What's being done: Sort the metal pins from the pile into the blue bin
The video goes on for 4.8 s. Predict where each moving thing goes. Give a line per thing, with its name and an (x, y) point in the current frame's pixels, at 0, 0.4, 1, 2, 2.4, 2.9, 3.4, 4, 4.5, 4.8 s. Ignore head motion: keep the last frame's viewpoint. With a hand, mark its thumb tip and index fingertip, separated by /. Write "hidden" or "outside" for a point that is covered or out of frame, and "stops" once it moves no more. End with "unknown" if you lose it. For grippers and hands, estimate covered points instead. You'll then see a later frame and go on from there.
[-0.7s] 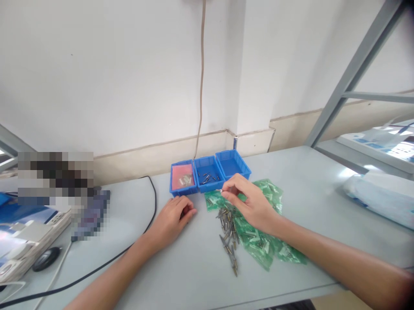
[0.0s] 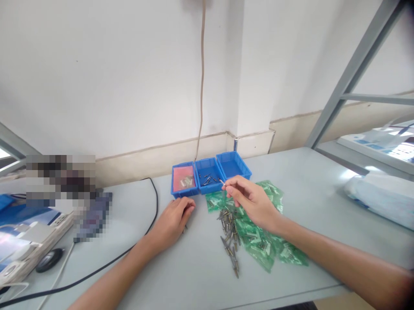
metal pin: (223, 183) (226, 181) (224, 185) (225, 184) (218, 193) (223, 183) hidden hidden hidden hidden
left hand: (192, 208)/(194, 210) (192, 208)/(196, 210) (193, 210)/(196, 210) (194, 210)/(195, 210) (195, 210)/(196, 211) (195, 210)/(195, 211) (194, 209)/(194, 209) (190, 229)/(189, 207) (193, 220)/(189, 211) (193, 224)/(190, 209)
right hand: (228, 186)/(225, 190) (229, 182)/(227, 188) (227, 188)/(228, 191) (227, 184)/(226, 187) (226, 193)/(224, 195) (229, 181)/(228, 183) (229, 186)/(219, 179) (221, 207)/(213, 209) (220, 209)/(214, 211) (217, 232)/(215, 233)

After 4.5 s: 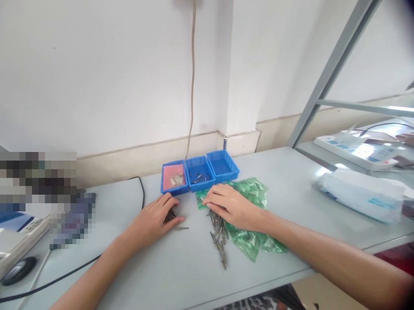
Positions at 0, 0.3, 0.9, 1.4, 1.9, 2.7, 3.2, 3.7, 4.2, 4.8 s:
metal pin: hidden hidden (182, 207) (186, 205) (187, 205) (195, 201) (195, 201) (195, 203) (198, 214) (201, 219)
left hand: (182, 217)/(179, 209) (182, 221)/(180, 206) (181, 217)/(177, 209) (182, 212)/(182, 212) (184, 212)/(184, 210) (188, 211)/(192, 200) (188, 212)/(194, 202) (188, 214)/(195, 205) (186, 218)/(187, 207) (185, 214)/(184, 213)
right hand: (209, 205)/(203, 208) (206, 227)/(204, 228) (206, 218)/(206, 221) (207, 218)/(206, 220) (205, 218)/(201, 216) (205, 215)/(201, 212) (206, 215)/(198, 210) (207, 213)/(197, 209) (211, 215)/(199, 220) (205, 218)/(202, 219)

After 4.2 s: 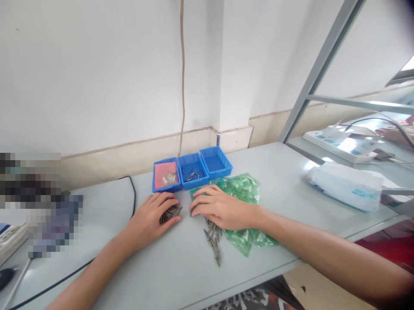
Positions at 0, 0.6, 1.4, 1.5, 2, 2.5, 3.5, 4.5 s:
metal pin: (191, 213) (194, 217) hidden hidden hidden hidden (204, 179) hidden
left hand: (179, 217)/(180, 205) (177, 213)/(177, 212) (177, 211)/(181, 208) (176, 211)/(181, 207) stops
right hand: (204, 213)/(192, 219) (198, 216)/(195, 217) (205, 190)/(200, 193) (206, 188)/(199, 191) (206, 188)/(199, 190) (206, 189)/(200, 192) (207, 179)/(203, 182) (206, 182)/(201, 183)

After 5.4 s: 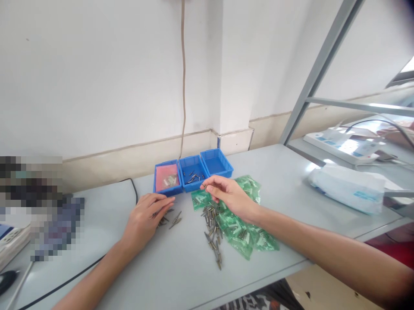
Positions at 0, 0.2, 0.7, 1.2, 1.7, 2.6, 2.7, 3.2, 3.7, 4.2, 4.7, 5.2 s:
metal pin: hidden hidden hidden hidden hidden hidden hidden hidden hidden (211, 186) (203, 189) (205, 189)
left hand: (169, 204)/(175, 199) (169, 205)/(174, 201) (169, 204)/(173, 201) (171, 204)/(169, 205) (171, 203)/(168, 205) (170, 202)/(169, 202) (170, 202)/(170, 203) (168, 200)/(173, 197) (169, 203)/(173, 201) stops

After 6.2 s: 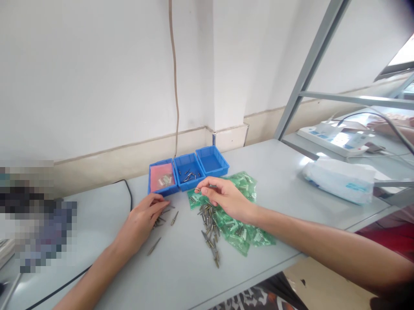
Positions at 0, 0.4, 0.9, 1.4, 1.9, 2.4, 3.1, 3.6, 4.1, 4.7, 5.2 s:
metal pin: (201, 189) (199, 189) (205, 186) (201, 190) (200, 192) (204, 180) hidden hidden hidden hidden hidden
metal pin: hidden hidden hidden hidden (172, 202) (173, 202) (180, 210) (185, 218) (188, 213) (199, 184) (201, 183)
left hand: (162, 207)/(169, 206) (162, 206)/(168, 203) (163, 203)/(162, 207) (165, 202)/(166, 205) (165, 203)/(166, 204) (165, 205)/(166, 207) (173, 211)/(176, 211) (177, 219)/(181, 219) (177, 220)/(182, 219) (162, 208)/(159, 215) (169, 220)/(172, 221)
right hand: (199, 188)/(197, 193) (199, 188)/(197, 193) (204, 183)/(199, 190) (201, 188)/(197, 193) (201, 188)/(198, 197) (207, 181)/(206, 186) (200, 193)/(191, 190) (192, 218)/(192, 221) (195, 211)/(195, 214) (200, 187)/(206, 190) (200, 186)/(205, 189)

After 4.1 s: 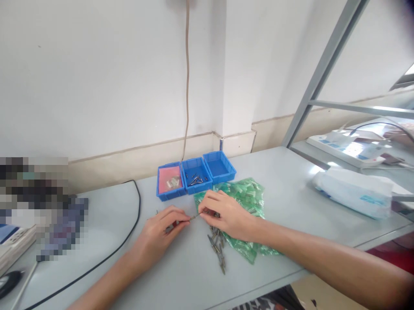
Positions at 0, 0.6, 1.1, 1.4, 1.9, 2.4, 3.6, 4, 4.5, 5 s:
metal pin: (195, 216) (207, 187) (209, 187) (209, 185) (205, 185) (209, 185) (215, 179) (215, 180) (215, 181) (212, 183)
metal pin: (181, 220) (181, 220) (181, 220) (178, 224) (183, 218) (184, 218) (177, 205) (180, 210) (178, 204) (182, 209)
left hand: (184, 222)/(189, 222) (171, 209)/(167, 216) (176, 221)/(178, 223) (181, 229)/(182, 222) (177, 221)/(184, 216) (172, 219)/(183, 219) (177, 208)/(180, 207) (181, 212)/(185, 210) (177, 208)/(181, 204) (180, 213)/(183, 212)
right hand: (202, 214)/(202, 217) (208, 191)/(214, 194) (209, 190)/(213, 193) (209, 189)/(213, 193) (208, 189)/(214, 194) (210, 186)/(212, 194) (214, 180)/(216, 188) (214, 181)/(216, 190) (214, 181)/(215, 188) (212, 186)/(213, 191)

